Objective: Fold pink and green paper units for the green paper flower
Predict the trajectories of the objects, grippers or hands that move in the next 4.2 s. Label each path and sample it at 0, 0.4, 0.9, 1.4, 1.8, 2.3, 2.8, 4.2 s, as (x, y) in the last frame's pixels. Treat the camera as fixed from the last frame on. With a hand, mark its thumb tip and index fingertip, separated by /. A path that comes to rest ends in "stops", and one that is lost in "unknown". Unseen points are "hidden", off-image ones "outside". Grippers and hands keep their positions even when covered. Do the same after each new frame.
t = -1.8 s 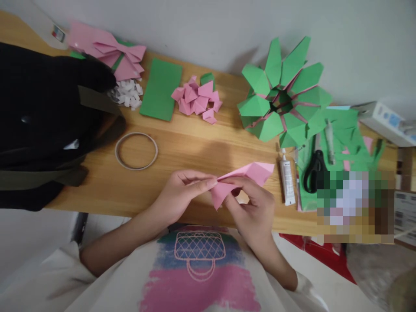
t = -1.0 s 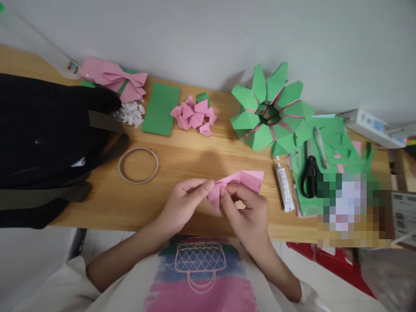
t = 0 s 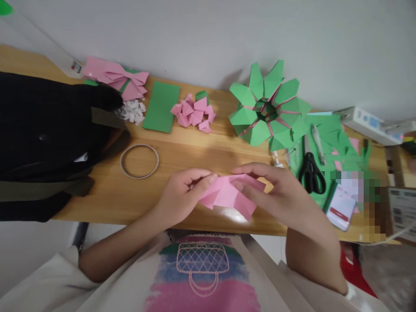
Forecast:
folded pink paper unit: (229, 192) (226, 196) (226, 196) (223, 194) (224, 195) (226, 201) (217, 175) (224, 175)
left hand: (215, 177)/(218, 183) (216, 179)/(218, 191) (218, 180)/(221, 191) (219, 179)/(219, 189) (217, 179)/(217, 188) (216, 181)/(213, 189) (210, 148)/(214, 162) (216, 174)/(217, 176)
right hand: (235, 183)/(231, 177) (228, 184)/(227, 190) (227, 184)/(225, 191) (225, 184)/(223, 189) (226, 183)/(226, 190) (224, 184)/(224, 193) (229, 173)/(230, 180) (271, 177)/(275, 163)

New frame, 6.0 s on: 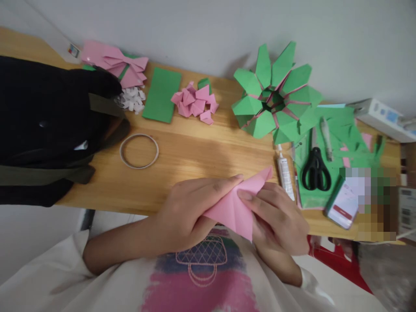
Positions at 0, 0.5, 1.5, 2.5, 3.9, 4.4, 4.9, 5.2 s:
folded pink paper unit: (235, 205) (235, 196) (231, 173) (225, 171) (228, 178) (230, 179) (231, 183) (231, 186)
left hand: (213, 204)/(257, 179) (220, 204)/(253, 175) (230, 204)/(238, 164) (225, 167)/(228, 165) (213, 186)/(239, 171) (217, 187)/(245, 163) (212, 190)/(243, 157) (215, 194)/(242, 151)
right hand: (245, 201)/(236, 193) (241, 197)/(237, 186) (235, 181)/(226, 178) (230, 178)/(225, 178) (239, 182)/(234, 171) (235, 186)/(235, 184) (238, 185)/(231, 175) (242, 191)/(229, 177)

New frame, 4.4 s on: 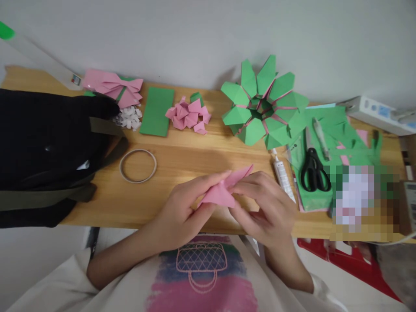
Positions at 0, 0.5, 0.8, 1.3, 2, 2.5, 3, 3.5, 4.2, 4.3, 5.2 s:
folded pink paper unit: (223, 189) (224, 192) (224, 196) (225, 200) (226, 198) (224, 189) (233, 179) (225, 193) (235, 195) (235, 196) (228, 189)
left hand: (212, 197)/(236, 172) (207, 201)/(232, 167) (210, 204)/(230, 162) (214, 210)/(234, 162) (219, 212)/(233, 160) (212, 202)/(228, 159) (206, 191)/(229, 170) (211, 205)/(237, 190) (233, 226)/(243, 171) (226, 209)/(244, 173) (218, 187)/(228, 187)
right hand: (228, 195)/(227, 194) (232, 194)/(224, 185) (234, 200)/(221, 187) (232, 205)/(220, 194) (227, 197)/(221, 191) (221, 196)/(216, 188) (253, 193)/(267, 172) (232, 201)/(234, 190) (234, 201)/(234, 193) (233, 200)/(233, 193) (231, 193)/(227, 192)

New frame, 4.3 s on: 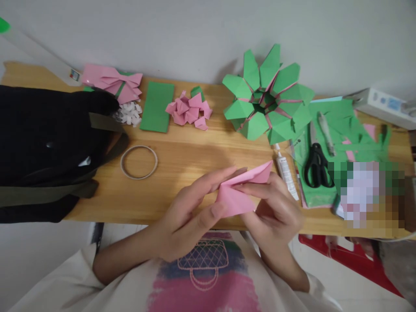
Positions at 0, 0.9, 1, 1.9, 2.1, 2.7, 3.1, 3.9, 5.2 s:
folded pink paper unit: (237, 191) (230, 185) (230, 185) (239, 187) (236, 188) (235, 187) (239, 178) (234, 190) (234, 193)
left hand: (228, 204)/(247, 167) (220, 182)/(230, 182) (220, 182)/(230, 180) (233, 208)/(233, 183) (229, 203)/(227, 186) (227, 185)/(229, 179) (220, 173)/(221, 169) (225, 179)/(232, 179) (224, 185)/(234, 184)
right hand: (235, 196)/(235, 188) (233, 188)/(229, 187) (232, 189)/(231, 189) (237, 192)/(238, 197) (234, 193)/(237, 200) (231, 195)/(232, 201) (267, 178)/(269, 169) (241, 194)/(249, 172) (241, 190)/(245, 187)

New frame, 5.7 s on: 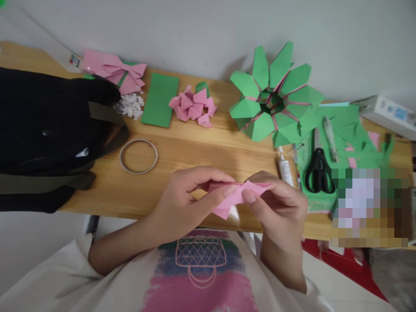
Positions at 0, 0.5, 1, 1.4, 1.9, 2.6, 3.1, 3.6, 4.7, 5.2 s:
folded pink paper unit: (237, 194) (237, 196) (237, 194) (236, 194) (231, 194) (227, 186) (221, 184) (223, 170) (220, 170) (215, 180)
thin roll of white tape: (138, 156) (138, 156) (138, 156) (138, 156) (138, 156) (138, 156) (138, 156) (138, 156) (138, 156) (100, 171)
left hand: (231, 186)/(241, 190) (236, 188)/(240, 197) (231, 186)/(238, 197) (230, 185)/(237, 195) (229, 183)/(238, 188) (224, 176)/(225, 180) (220, 174)/(216, 184) (212, 174)/(216, 171) (200, 208)/(214, 178) (151, 167)/(155, 171)
right hand: (243, 192)/(247, 191) (242, 195)/(244, 196) (257, 195)/(248, 196) (255, 198)/(249, 199) (243, 193)/(241, 182) (234, 182)/(235, 186) (222, 179)/(226, 187) (232, 178)/(229, 166) (216, 200)/(232, 174) (214, 198)/(221, 177)

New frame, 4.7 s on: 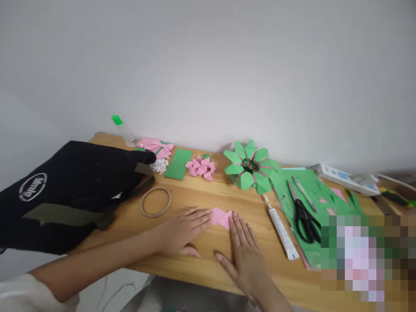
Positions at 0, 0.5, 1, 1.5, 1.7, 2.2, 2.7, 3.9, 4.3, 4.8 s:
folded pink paper unit: (221, 218) (216, 225) stops
thin roll of white tape: (156, 202) (157, 201) (211, 270) (223, 287) (225, 297) (221, 287) (223, 272) (243, 268) (243, 260) (218, 244)
black-handled scissors: (302, 213) (302, 213) (302, 213) (302, 213) (302, 213) (302, 213) (302, 213) (302, 213) (302, 212) (343, 214)
left hand: (203, 259)/(215, 224) (165, 209)/(167, 215) (198, 274)/(207, 262) (203, 298)/(218, 293) outside/(228, 272) (207, 310)/(229, 269) (210, 289)/(227, 259) (233, 286)/(248, 251) (234, 270)/(237, 266) (219, 252)/(226, 212)
right hand: (218, 252)/(231, 218) (216, 242)/(221, 221) (221, 249)/(211, 241) (233, 266)/(222, 259) (229, 271)/(227, 258) (226, 267)/(220, 259) (225, 253)/(219, 249) (241, 245)/(235, 241) (304, 222)/(303, 224) (353, 227)/(338, 233)

